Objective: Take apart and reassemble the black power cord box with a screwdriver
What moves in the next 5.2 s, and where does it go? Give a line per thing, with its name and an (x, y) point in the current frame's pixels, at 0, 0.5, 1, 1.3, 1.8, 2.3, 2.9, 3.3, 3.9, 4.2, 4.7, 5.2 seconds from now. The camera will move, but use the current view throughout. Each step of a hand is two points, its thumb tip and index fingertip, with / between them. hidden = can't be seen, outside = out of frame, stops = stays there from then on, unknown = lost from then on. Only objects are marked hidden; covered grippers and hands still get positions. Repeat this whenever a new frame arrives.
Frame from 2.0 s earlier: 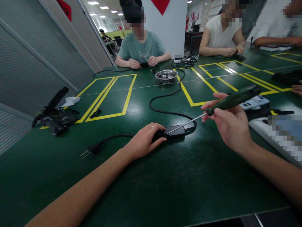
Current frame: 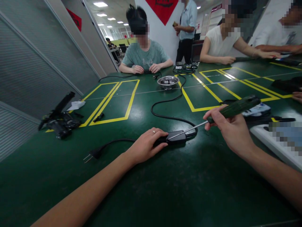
green-handled screwdriver: (219, 115) (217, 115) (220, 116) (217, 115) (222, 119) (225, 117) (227, 134) (228, 134) (217, 125) stops
black box top cover: (174, 136) (174, 136) (174, 136) (174, 136) (174, 136) (174, 136) (176, 136) (124, 118) (114, 120) (149, 142) (169, 136) (195, 118)
black box bottom shell: (174, 141) (174, 141) (174, 141) (174, 141) (174, 141) (174, 143) (179, 142) (126, 122) (115, 125) (118, 127) stops
black power cord with circuit board: (188, 136) (188, 136) (188, 136) (188, 136) (188, 136) (188, 137) (188, 136) (135, 116) (125, 120) (117, 125) stops
left hand: (166, 145)/(169, 136) (166, 146)/(169, 136) (167, 145)/(169, 136) (166, 145)/(170, 136) (166, 145)/(169, 136) (167, 148)/(169, 136) (183, 145)/(183, 129) (131, 124)/(131, 113) (121, 125)/(120, 118) (149, 145)/(150, 127) (146, 141)/(148, 123) (112, 127)/(109, 126)
right hand: (211, 113)/(209, 115) (209, 114)/(207, 116) (210, 114)/(209, 115) (213, 115)/(210, 106) (213, 116)/(212, 106) (216, 103)/(216, 110) (209, 121)/(212, 120) (209, 120)/(212, 118) (204, 114)/(210, 107) (164, 150)/(164, 126) (174, 144)/(171, 130) (199, 109)/(190, 112)

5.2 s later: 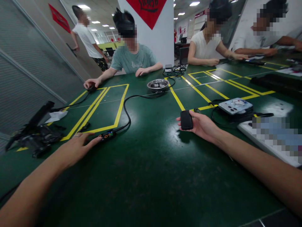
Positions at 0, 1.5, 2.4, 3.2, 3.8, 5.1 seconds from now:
black box bottom shell: (107, 138) (104, 141) (165, 154) (164, 156) (162, 157) (161, 159)
black power cord with circuit board: (107, 136) (81, 127) (111, 125) (163, 153) (162, 154) (161, 154)
left hand: (99, 137)/(96, 136) (87, 129)/(80, 128) (111, 129)/(109, 125) (161, 165)/(163, 145) (157, 163)/(163, 149) (146, 158)/(147, 158)
right hand: (189, 111)/(181, 114) (110, 145)/(110, 136) (172, 160)/(163, 153) (177, 149)/(171, 145) (177, 151)/(172, 147) (175, 151)/(175, 151)

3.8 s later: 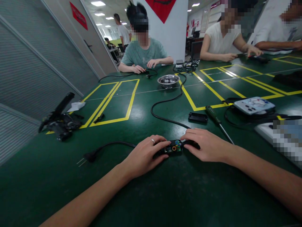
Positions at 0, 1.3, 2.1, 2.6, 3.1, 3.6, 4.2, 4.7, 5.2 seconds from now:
black box top cover: (198, 118) (198, 118) (198, 124) (198, 122) (206, 111) (189, 137) (186, 135) (185, 138) (170, 145)
black power cord with circuit board: (172, 148) (170, 148) (171, 147) (170, 148) (171, 148) (171, 148) (170, 148) (170, 148) (160, 148)
left hand: (166, 156)/(172, 144) (155, 150)/(156, 151) (156, 152)/(156, 150) (156, 152)/(156, 150) (156, 152)/(157, 150) (156, 151)/(157, 149) (156, 151)/(160, 148) stops
right hand: (187, 146)/(181, 143) (185, 147)/(184, 147) (198, 127)/(194, 119) (200, 126)/(195, 117) (206, 114)/(201, 104) (192, 146)/(180, 123) (188, 143)/(180, 121) (184, 147)/(176, 122) (177, 152)/(165, 143)

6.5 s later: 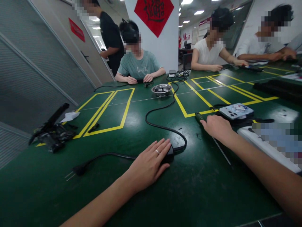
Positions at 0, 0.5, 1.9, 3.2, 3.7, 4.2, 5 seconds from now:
green-handled screwdriver: (209, 132) (205, 121) (217, 106) (205, 116) stops
left hand: (168, 165)/(172, 144) (163, 162)/(173, 151) (163, 162)/(173, 152) (164, 162)/(174, 153) (163, 162)/(173, 153) (163, 159)/(166, 146) (162, 159)/(165, 146)
right hand: (201, 121)/(208, 123) (200, 110)/(202, 119) (209, 104)/(213, 100) (201, 112)/(203, 111) (201, 112)/(203, 111) (208, 113)/(203, 106) (215, 106)/(203, 106)

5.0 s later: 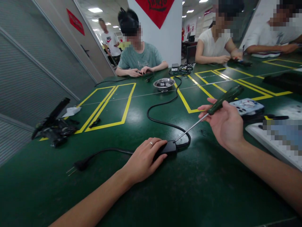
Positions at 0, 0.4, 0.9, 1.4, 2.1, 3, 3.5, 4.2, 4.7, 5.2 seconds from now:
green-handled screwdriver: (213, 110) (217, 108) (217, 109) (222, 111) (218, 108) (224, 112) (215, 108) (239, 100) (245, 98) (220, 108)
black power cord with circuit board: (178, 146) (178, 146) (178, 146) (178, 146) (178, 146) (178, 146) (178, 146) (178, 146) (178, 146) (185, 142)
left hand: (164, 156)/(167, 142) (165, 156)/(168, 142) (165, 155)/(168, 142) (165, 156)/(168, 142) (165, 156)/(168, 142) (165, 156)/(168, 142) (165, 156)/(168, 142) (166, 154)/(174, 143) (159, 159)/(160, 142) (162, 154)/(164, 142)
right hand: (224, 100)/(210, 100) (214, 100)/(212, 107) (220, 105)/(213, 99) (213, 101)/(214, 109) (216, 99)/(214, 106) (221, 99)/(218, 106) (225, 101)/(219, 100) (250, 87)/(242, 86) (248, 91)/(247, 85) (233, 95)/(225, 96)

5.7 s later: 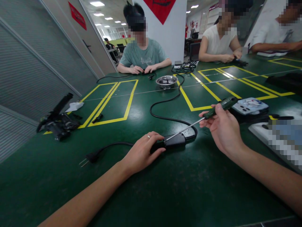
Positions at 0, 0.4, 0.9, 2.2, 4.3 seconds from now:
green-handled screwdriver: (208, 115) (208, 115) (208, 115) (214, 116) (212, 124)

